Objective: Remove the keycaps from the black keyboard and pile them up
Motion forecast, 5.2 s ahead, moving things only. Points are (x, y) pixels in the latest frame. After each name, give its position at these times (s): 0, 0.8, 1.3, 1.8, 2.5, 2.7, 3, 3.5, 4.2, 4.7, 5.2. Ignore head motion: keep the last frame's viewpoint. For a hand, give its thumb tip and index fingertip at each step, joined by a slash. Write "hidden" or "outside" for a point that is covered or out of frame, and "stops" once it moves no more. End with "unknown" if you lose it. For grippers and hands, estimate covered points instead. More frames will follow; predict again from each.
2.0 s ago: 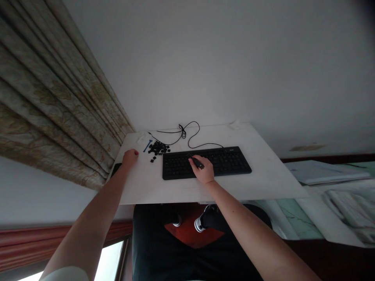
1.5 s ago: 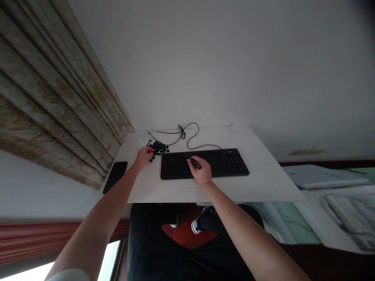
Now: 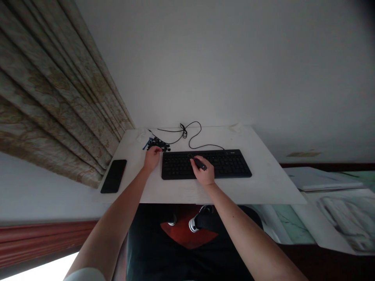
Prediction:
black-handled prying tool: (200, 164) (218, 161) (185, 153) (179, 153) (183, 152) (183, 151) (177, 147) (172, 145) (175, 148) (180, 146) (177, 148)
left hand: (159, 154)/(163, 152) (172, 168)/(177, 163) (174, 165)/(175, 158) (172, 164)/(175, 162) stops
right hand: (193, 161)/(193, 159) (206, 159)/(206, 160) (176, 159)/(179, 161) (171, 161)/(174, 162) (174, 161)/(175, 161) (175, 160)/(176, 161) (170, 159)/(174, 159) (168, 158)/(172, 158) (170, 160)/(172, 161) (172, 158)/(174, 159) (173, 162)/(174, 161)

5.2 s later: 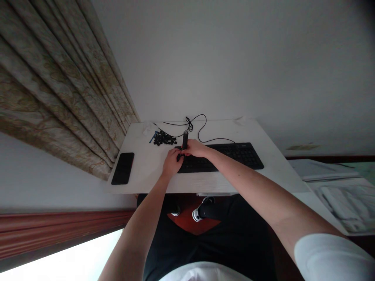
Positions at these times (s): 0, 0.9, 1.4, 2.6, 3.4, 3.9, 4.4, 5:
black-handled prying tool: (185, 140) (188, 144) (189, 142) (186, 140) (188, 148) (194, 148) (191, 147) (188, 146)

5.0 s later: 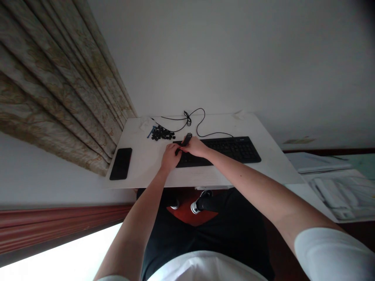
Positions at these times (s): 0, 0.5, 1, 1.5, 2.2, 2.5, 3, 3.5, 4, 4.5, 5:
black-handled prying tool: (186, 140) (182, 140) (182, 140) (181, 121) (210, 144) (207, 151) (206, 153) (206, 153) (207, 152) (214, 147) (200, 138)
left hand: (180, 151)/(182, 149) (182, 153)/(183, 147) (182, 152)/(183, 146) (182, 153)/(183, 150) (178, 152)/(181, 149) (169, 138)/(172, 135) (164, 125)/(165, 124) (162, 125)/(164, 124) (174, 143)/(177, 139) (184, 153)/(185, 148) (183, 153)/(186, 149)
right hand: (181, 149)/(184, 151) (181, 148)/(180, 149) (180, 149)/(180, 149) (179, 137)/(180, 134) (198, 144)/(200, 145) (198, 148)/(199, 148) (198, 149)/(198, 149) (198, 149)/(198, 149) (199, 148)/(199, 148) (203, 144)/(203, 145) (188, 144)/(191, 143)

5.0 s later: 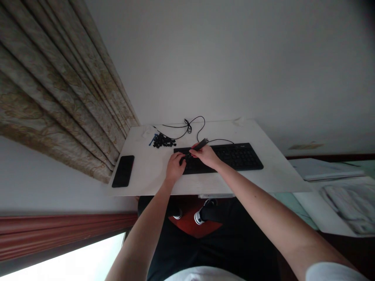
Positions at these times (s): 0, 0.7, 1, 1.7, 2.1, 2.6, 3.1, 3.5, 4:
black-handled prying tool: (200, 145) (194, 147) (193, 148) (188, 140) (190, 141) (194, 143) (193, 146) (190, 145) (190, 146)
right hand: (188, 151)/(191, 150) (186, 155)/(187, 152) (185, 155)/(186, 155) (181, 154)/(183, 151) (181, 154)/(184, 152) (184, 153)/(186, 152) (184, 154)/(185, 155) stops

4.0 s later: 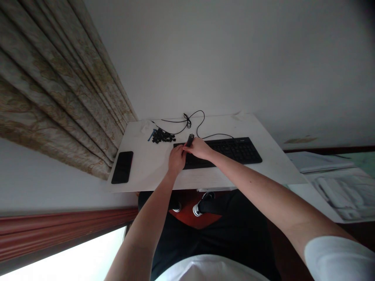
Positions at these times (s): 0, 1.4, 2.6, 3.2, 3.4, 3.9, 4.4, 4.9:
black-handled prying tool: (190, 140) (210, 126) (242, 151) (242, 151) (243, 151) (243, 151) (215, 139) (198, 140)
black keycap: hidden (219, 177) hidden (168, 138) hidden hidden hidden hidden
left hand: (185, 151)/(188, 147) (179, 152)/(185, 150) (204, 160)/(210, 158) (168, 140)/(169, 138) (169, 140)/(170, 137) (189, 155)/(190, 152) stops
right hand: (183, 149)/(185, 152) (197, 134)/(199, 136) (234, 147)/(232, 145) (234, 147)/(233, 145) (235, 146)/(233, 144) (234, 147)/(234, 144) (204, 142)/(205, 145) (190, 147)/(193, 149)

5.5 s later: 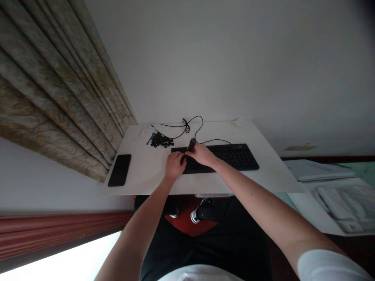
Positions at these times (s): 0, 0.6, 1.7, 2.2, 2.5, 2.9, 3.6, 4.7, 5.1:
black-handled prying tool: (191, 145) (191, 140) (190, 141) (191, 142) (192, 143) (191, 137) (196, 143) (190, 143) (190, 143)
right hand: (186, 154)/(187, 153) (183, 151)/(187, 150) (184, 152)/(186, 153) (184, 152)/(187, 153) (184, 151)/(187, 152) (181, 146)/(185, 148) (187, 150)/(191, 153) (183, 152)/(186, 152) (183, 151)/(185, 152)

